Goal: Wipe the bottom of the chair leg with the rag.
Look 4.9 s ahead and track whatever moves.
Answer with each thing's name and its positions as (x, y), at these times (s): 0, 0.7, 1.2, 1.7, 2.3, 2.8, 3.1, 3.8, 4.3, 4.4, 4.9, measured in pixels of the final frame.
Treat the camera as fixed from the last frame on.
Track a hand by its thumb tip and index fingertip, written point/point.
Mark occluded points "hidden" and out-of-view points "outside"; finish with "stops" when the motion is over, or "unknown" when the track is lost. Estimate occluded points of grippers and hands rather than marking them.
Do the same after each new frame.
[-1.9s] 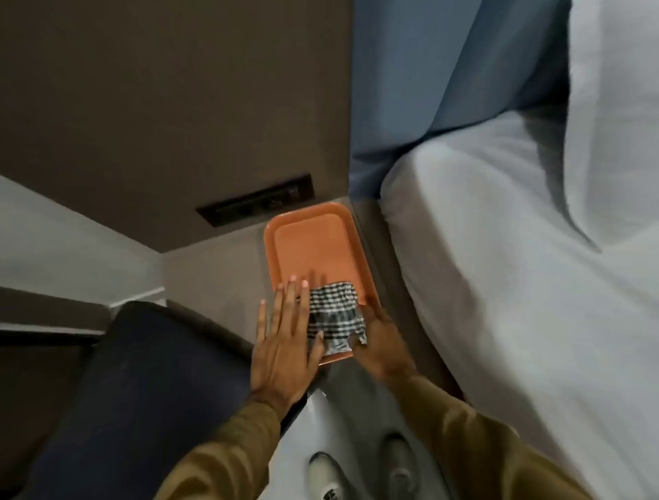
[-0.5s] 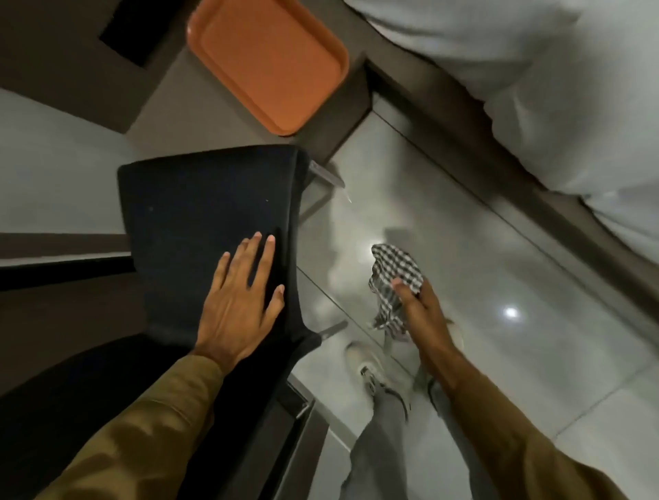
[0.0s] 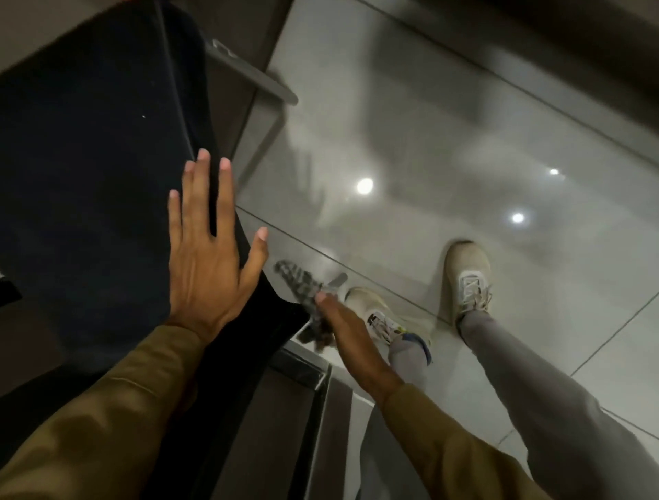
black and white checkered rag: (311, 299) (313, 291) (320, 282) (321, 281) (321, 277) (315, 287) (306, 290) (300, 295) (303, 286) (299, 291) (311, 292)
left hand: (258, 224)/(215, 162) (268, 221)/(224, 164) (263, 221)/(219, 167) (263, 214)/(217, 165) (260, 218)/(214, 168) (261, 219)/(216, 167) (262, 218)/(217, 166) (262, 217)/(219, 168) (260, 217)/(221, 169) (261, 217)/(223, 170) (260, 218)/(229, 170)
right hand: (319, 299)/(309, 295) (325, 281)/(317, 272) (326, 275)/(323, 268) (331, 280)/(329, 271) (328, 271)/(313, 270) (329, 284)/(325, 272) (323, 287)/(316, 280) (310, 312)/(310, 288) (312, 285)/(307, 277) (315, 304)/(309, 285) (319, 295)/(307, 287)

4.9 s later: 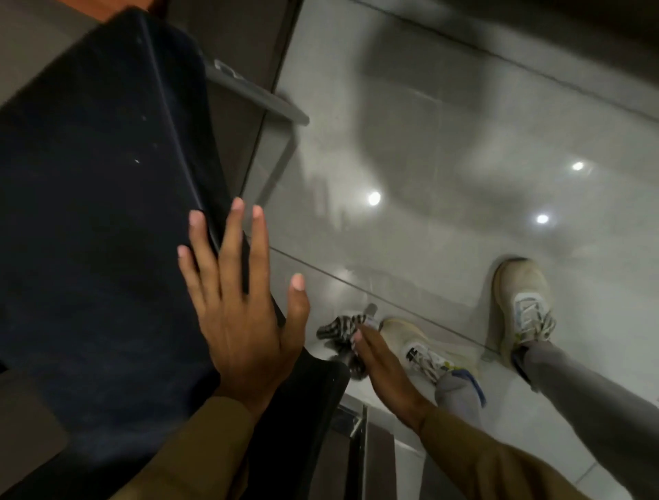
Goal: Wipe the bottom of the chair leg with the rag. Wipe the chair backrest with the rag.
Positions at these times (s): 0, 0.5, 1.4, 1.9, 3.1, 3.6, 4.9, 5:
black and white checkered rag: (347, 338) (382, 265) (255, 73) (244, 71) (247, 69) (211, 37) (248, 62) (255, 66)
left hand: (289, 269)/(247, 212) (221, 181)/(189, 126) outside outside outside outside outside outside
right hand: (357, 340)/(342, 332) (405, 249)/(383, 259) (264, 68)/(267, 70) (249, 64)/(247, 70) (254, 64)/(263, 63) (221, 57)/(216, 36) (254, 56)/(255, 60) (255, 55)/(253, 68)

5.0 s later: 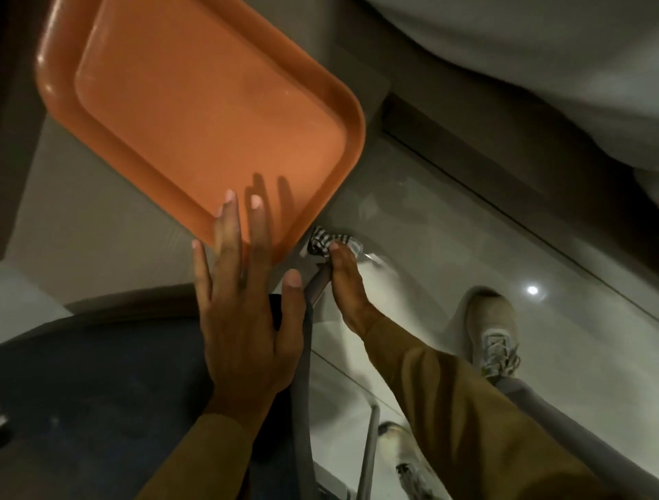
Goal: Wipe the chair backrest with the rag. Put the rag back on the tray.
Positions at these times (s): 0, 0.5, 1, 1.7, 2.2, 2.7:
black and white checkered rag: (329, 244) (356, 340) (258, 152) (219, 165) (231, 146) (235, 155)
left hand: (288, 264)/(254, 203) (287, 264)/(252, 202) (39, 195)/(231, 174) (181, 196)/(199, 199) (241, 204)/(191, 188) (277, 212)/(202, 167)
right hand: (334, 243)/(325, 237) (385, 301)/(349, 302) (239, 112)/(257, 106) (192, 128)/(191, 79) (271, 151)/(233, 79) (263, 145)/(244, 119)

